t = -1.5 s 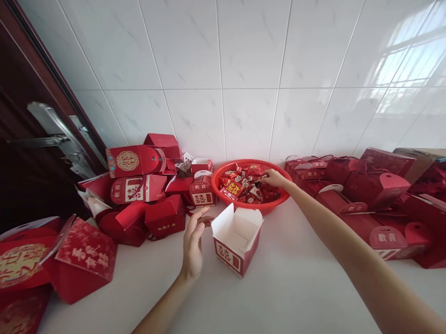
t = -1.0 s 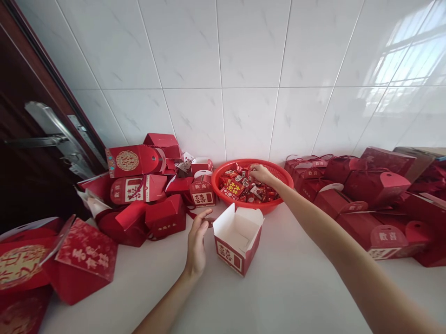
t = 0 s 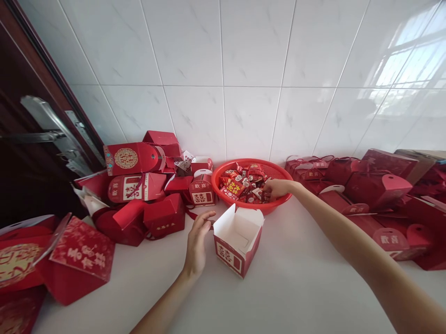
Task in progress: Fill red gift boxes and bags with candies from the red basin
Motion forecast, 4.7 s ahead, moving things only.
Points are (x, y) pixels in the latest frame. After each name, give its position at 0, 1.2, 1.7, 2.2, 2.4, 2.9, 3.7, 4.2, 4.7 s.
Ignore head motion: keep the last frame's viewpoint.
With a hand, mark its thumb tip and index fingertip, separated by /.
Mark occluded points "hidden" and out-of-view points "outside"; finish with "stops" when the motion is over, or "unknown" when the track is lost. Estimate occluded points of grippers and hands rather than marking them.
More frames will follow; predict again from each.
left hand: (208, 220)/(214, 214) (200, 210)/(199, 207) (191, 207)/(192, 206) (194, 208)/(195, 208) (194, 208)/(196, 206) (195, 209)/(198, 207) (199, 211)/(200, 209) stops
right hand: (272, 201)/(272, 195) (228, 169)/(231, 165) (261, 171)/(264, 171) (262, 182)/(264, 178) (263, 185)/(265, 181) (260, 181)/(262, 179) (251, 172)/(256, 172) (259, 166)/(258, 169) (247, 203)/(241, 199)

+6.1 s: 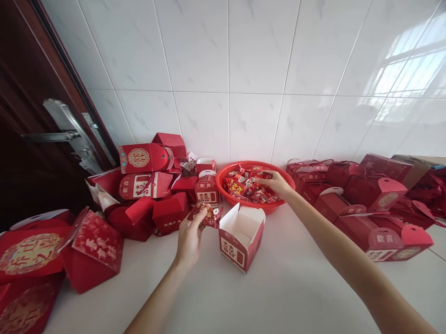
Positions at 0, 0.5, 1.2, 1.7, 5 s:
handful of red-wrapped candies: (208, 213) (207, 213) (205, 212) (210, 214) (240, 243)
small red-wrapped candy: (262, 176) (259, 190) (247, 210) hidden hidden
left hand: (208, 208)/(209, 207) (207, 207)/(206, 206) (206, 208)/(206, 204) (215, 220)/(213, 204) (228, 228)/(231, 222)
right hand: (252, 181)/(255, 176) (245, 193)/(248, 199) (227, 205)/(241, 213) (220, 217)/(219, 208) (276, 247)/(267, 241)

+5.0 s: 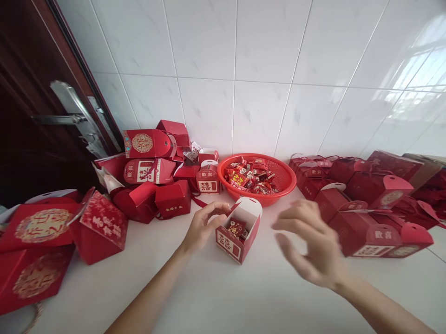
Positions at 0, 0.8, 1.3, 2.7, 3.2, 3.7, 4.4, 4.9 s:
red gift box with double-happiness label: (238, 232) (239, 231) (240, 240) outside (408, 250) stops
red gift box with gold emblem and rope handles: (33, 276) (33, 276) (33, 276) (33, 276) (33, 276) (33, 276) (17, 268) outside
left hand: (226, 214)/(230, 209) (236, 223)/(237, 231) (239, 223)/(240, 220) (248, 243)/(256, 232) (247, 239)/(254, 233) (236, 224)/(240, 221) (66, 245)/outside (85, 250)/outside
right hand: (271, 234)/(262, 228) (256, 221)/(257, 204) (255, 234)/(247, 230) outside outside (333, 254)/(322, 233) outside/(242, 295) outside/(241, 296)

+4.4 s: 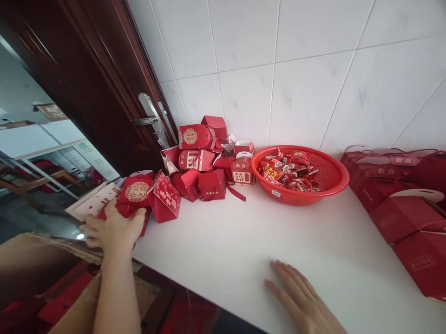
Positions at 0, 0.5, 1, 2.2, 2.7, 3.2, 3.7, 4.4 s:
red gift box with gold emblem and rope handles: (125, 213) (107, 222) (128, 203) (276, 235) (262, 225) (266, 228) (266, 225) (268, 222)
left hand: (146, 206)/(118, 200) (155, 211)/(115, 207) (122, 225)/(65, 183) (276, 208)/(278, 198) (261, 204)/(253, 211) (251, 216)/(266, 186) (252, 211)/(261, 183) (254, 206)/(255, 184)
right hand: outside/(265, 282) outside/(264, 282) outside/(265, 279) (302, 218)/(293, 201) (283, 217)/(266, 193) (285, 231)/(268, 223) (285, 227)/(275, 227) (279, 246)/(272, 190)

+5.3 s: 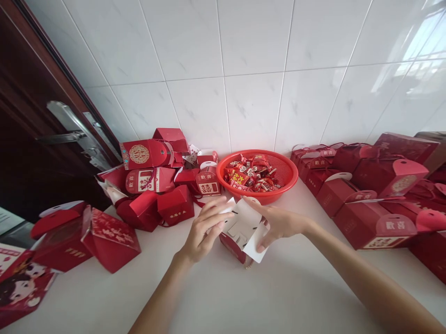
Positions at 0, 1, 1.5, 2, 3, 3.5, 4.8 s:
red gift box with gold emblem and rope handles: (241, 233) (243, 228) (245, 224) (246, 224) (247, 225) (248, 223) (248, 220)
left hand: (222, 221)/(237, 216) (226, 220)/(228, 200) (228, 217)/(229, 200) (231, 221)/(229, 200) (228, 219)/(231, 199) (226, 214)/(232, 199) (250, 162)/(246, 162)
right hand: (257, 255)/(243, 196) (259, 247)/(244, 199) (257, 237)/(248, 201) (263, 239)/(252, 204) unknown

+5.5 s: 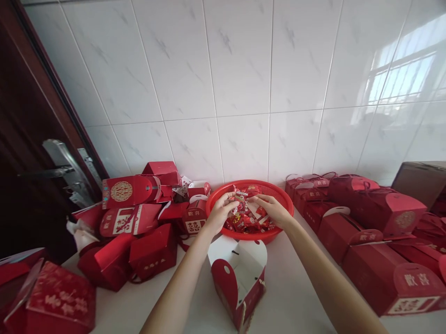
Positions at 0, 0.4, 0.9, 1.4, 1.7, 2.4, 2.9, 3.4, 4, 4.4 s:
small bunch of wrapped candies: hidden hidden hidden hidden hidden (266, 193) (240, 195) (226, 204) (226, 203) (233, 191)
left hand: (241, 201)/(239, 194) (244, 204)/(243, 199) (243, 203)/(242, 198) (242, 203)/(241, 198) (242, 202)/(241, 198) (242, 205)/(243, 199) (237, 201)/(238, 196) (227, 196)/(229, 195) (231, 194)/(232, 196) (235, 195)/(235, 191)
right hand: (250, 197)/(247, 201) (250, 201)/(251, 199) (254, 199)/(251, 199) (256, 237)/(254, 235) (253, 231)/(249, 230) (256, 188)/(261, 191) (243, 190)/(241, 191) (254, 234)/(250, 228) (248, 210)/(250, 209) (239, 193)/(243, 193)

